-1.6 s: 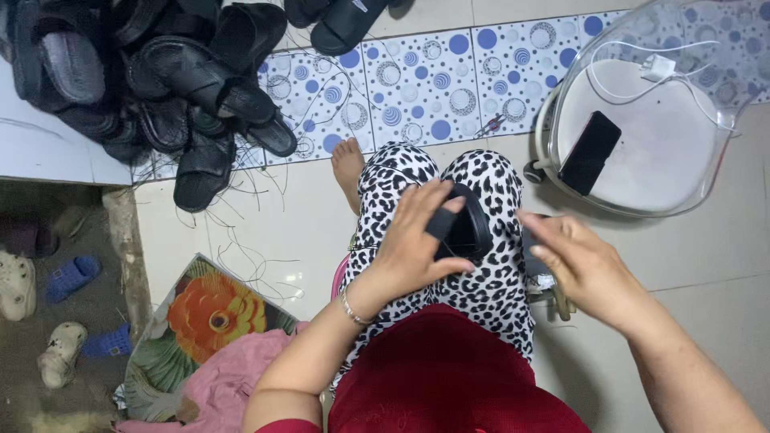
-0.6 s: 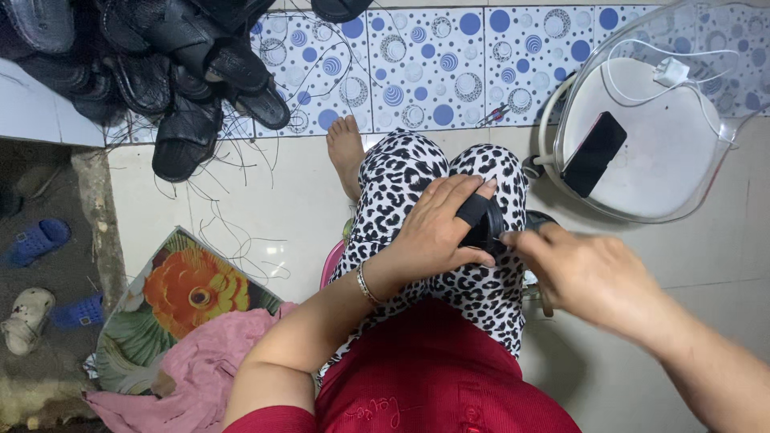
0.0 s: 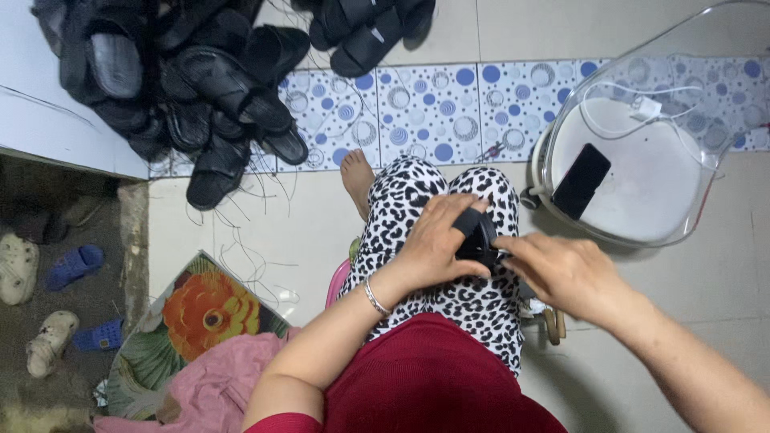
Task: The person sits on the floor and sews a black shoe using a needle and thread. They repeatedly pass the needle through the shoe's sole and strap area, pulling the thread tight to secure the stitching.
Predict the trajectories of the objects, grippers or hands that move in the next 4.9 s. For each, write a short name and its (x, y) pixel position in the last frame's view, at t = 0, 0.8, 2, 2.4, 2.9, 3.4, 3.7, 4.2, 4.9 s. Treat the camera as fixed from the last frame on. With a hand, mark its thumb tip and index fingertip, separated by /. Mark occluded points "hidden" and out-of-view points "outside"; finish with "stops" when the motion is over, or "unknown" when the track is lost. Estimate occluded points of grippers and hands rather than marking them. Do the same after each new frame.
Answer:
black slide sandal: (480, 239) (456, 225) (466, 227) (467, 226) (474, 225) (468, 216) (464, 216) (471, 219) (460, 213)
sewing awl needle: (504, 254) (479, 242) hidden (494, 240) (497, 235) (486, 222) (489, 224) (488, 232) (495, 238)
left hand: (489, 279)/(485, 203) (464, 262)/(460, 192) (478, 257)/(470, 189) (480, 256)/(473, 192) (482, 253)/(476, 193) (480, 251)/(474, 189) (467, 247)/(450, 240) (467, 244)/(465, 242) (468, 246)/(450, 243)
right hand: (507, 263)/(500, 248) (495, 257)/(477, 231) (625, 266)/(603, 233) (516, 257)/(495, 242) (528, 254)/(497, 239) (500, 235)/(498, 235) (500, 239)/(494, 230) (505, 241)/(494, 235) (526, 260)/(493, 236)

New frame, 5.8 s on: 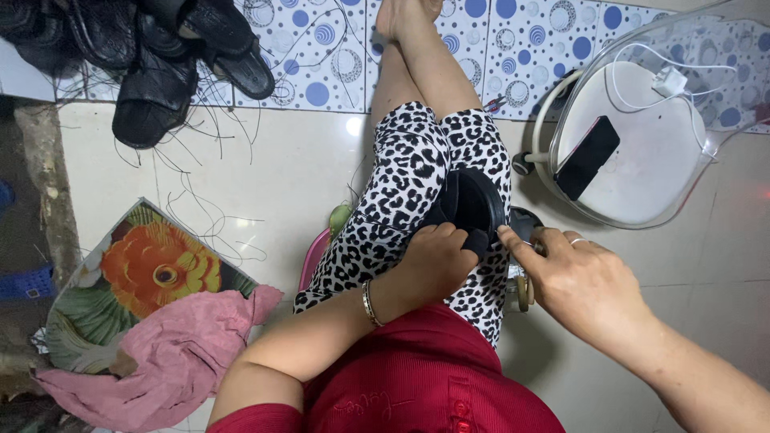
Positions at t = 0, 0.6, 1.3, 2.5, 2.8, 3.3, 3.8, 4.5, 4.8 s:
black slide sandal: (472, 204) (482, 204) (478, 214) (466, 215) (466, 215) (466, 215) (466, 215) (481, 228) (481, 228)
sewing awl needle: (513, 238) (504, 234) hidden hidden (498, 260) (554, 224) (554, 223) (522, 235) (519, 230)
black sewing thread: hidden hidden hidden hidden (365, 188) (340, 186) (322, 184) hidden hidden
left hand: (456, 252)/(453, 268) (466, 248)/(471, 240) (446, 234)/(455, 234) (430, 280)/(412, 281) (347, 152)/(376, 145) (376, 152)/(402, 165) (247, 147)/(252, 163) (497, 223)/(519, 205) (500, 221)/(483, 209)
right hand: (547, 261)/(507, 230) (517, 246)/(510, 235) (608, 293)/(587, 245) (729, 257)/(739, 238) (487, 272)/(485, 261) (584, 206)/(559, 226) (559, 259)/(550, 209) (553, 269)/(523, 232) (554, 263)/(522, 228)

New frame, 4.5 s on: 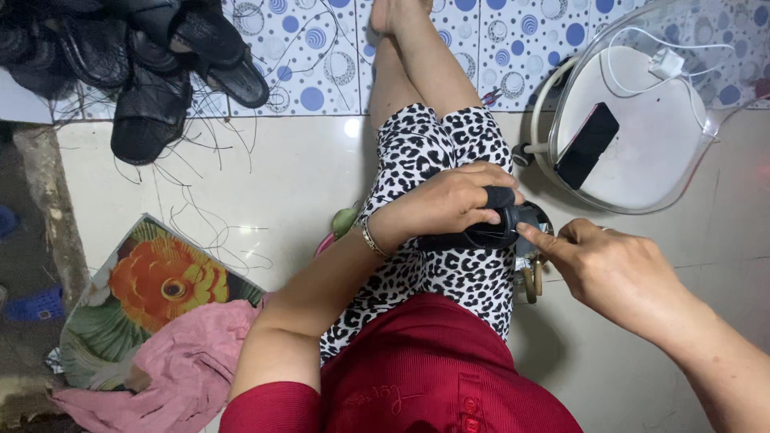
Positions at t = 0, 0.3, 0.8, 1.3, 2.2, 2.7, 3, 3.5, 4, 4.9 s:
black slide sandal: (484, 226) (484, 226) (482, 225) (486, 204) (485, 216) (484, 220) (485, 210) (488, 217) stops
sewing awl needle: (525, 231) (522, 226) (518, 223) (519, 233) (553, 254) (574, 267) (507, 262) (743, 182) (524, 247) (575, 233)
black sewing thread: hidden hidden hidden hidden hidden (531, 258) (583, 229) (665, 182) (460, 202) (408, 210)
left hand: (499, 220)/(521, 201) (502, 219)/(485, 207) (499, 213)/(514, 189) (508, 256)/(505, 254) (479, 241)/(464, 256) (472, 220)/(478, 194) (488, 245)/(495, 221) (434, 276)/(391, 279) (441, 181)/(480, 187) (431, 205)/(432, 215)
right hand: (558, 263)/(526, 228) (558, 257)/(525, 224) (526, 243)/(537, 229) (527, 248)/(523, 227) (595, 288)/(535, 251) (544, 272)/(541, 289) (475, 260)/(472, 248) (736, 164)/(727, 162) (497, 252)/(497, 219) (536, 226)/(539, 203)

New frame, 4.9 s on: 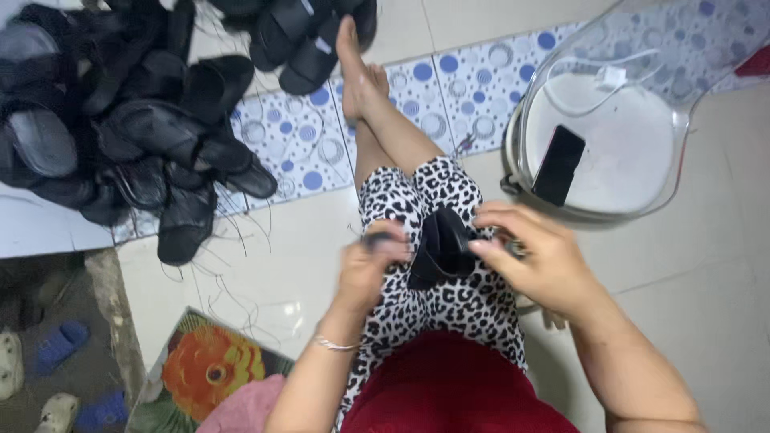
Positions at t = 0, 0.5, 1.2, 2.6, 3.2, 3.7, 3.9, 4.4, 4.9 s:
black slide sandal: (442, 248) (458, 242) (456, 245) (460, 238) (458, 241) (467, 249) (463, 250) (452, 245) (452, 245)
sewing awl needle: (508, 245) (507, 274) (515, 276) (505, 260) (514, 273) (547, 286) (542, 305) (754, 231) (517, 288)
black sewing thread: (390, 257) (376, 264) hidden hidden hidden (485, 279) (481, 289) (627, 238) (361, 247)
left hand: (401, 248)/(405, 256) (246, 268)/(266, 281) (427, 272)/(409, 237) (470, 280)/(464, 288) (486, 279)/(494, 242) (470, 266)/(470, 259) (445, 268)/(444, 237) (427, 301)/(427, 299) (309, 217)/(334, 204)
right hand: (476, 247)/(473, 228) (493, 257)/(490, 237) (533, 290)/(512, 271) (513, 266)/(507, 252) (535, 300)/(512, 271) (527, 290)/(538, 313) (519, 313)/(510, 323) (725, 207)/(733, 203) (503, 289)/(499, 287)

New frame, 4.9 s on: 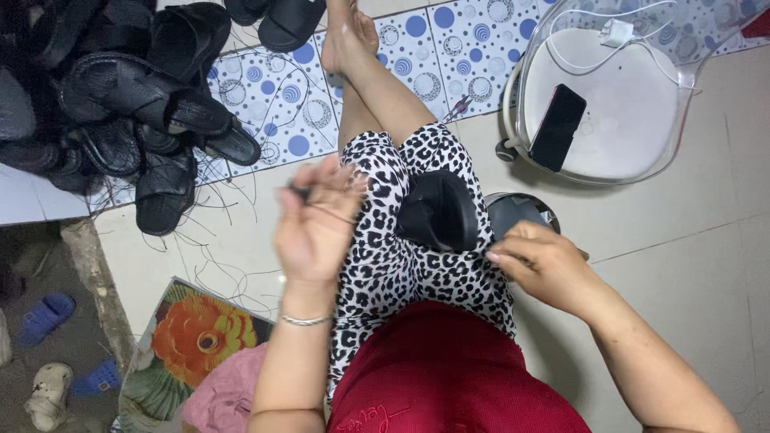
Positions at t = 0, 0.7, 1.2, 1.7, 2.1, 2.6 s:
black slide sandal: (438, 212) (438, 212) (438, 212) (461, 217) (454, 212) (450, 211)
sewing awl needle: (508, 256) (555, 230) (491, 236) (500, 238) (492, 236) (489, 231)
black sewing thread: (342, 216) (567, 216) hidden hidden hidden hidden
left hand: (281, 185)/(308, 170) (484, 266)/(483, 248) (314, 207)/(299, 189) (481, 255)/(467, 195) (486, 252)/(454, 240) (460, 247)/(454, 241)
right hand: (493, 258)/(489, 255) (535, 200)/(534, 194) (520, 258)/(493, 232) (533, 263)/(497, 236) (531, 259)/(492, 233) (513, 243)/(503, 232)

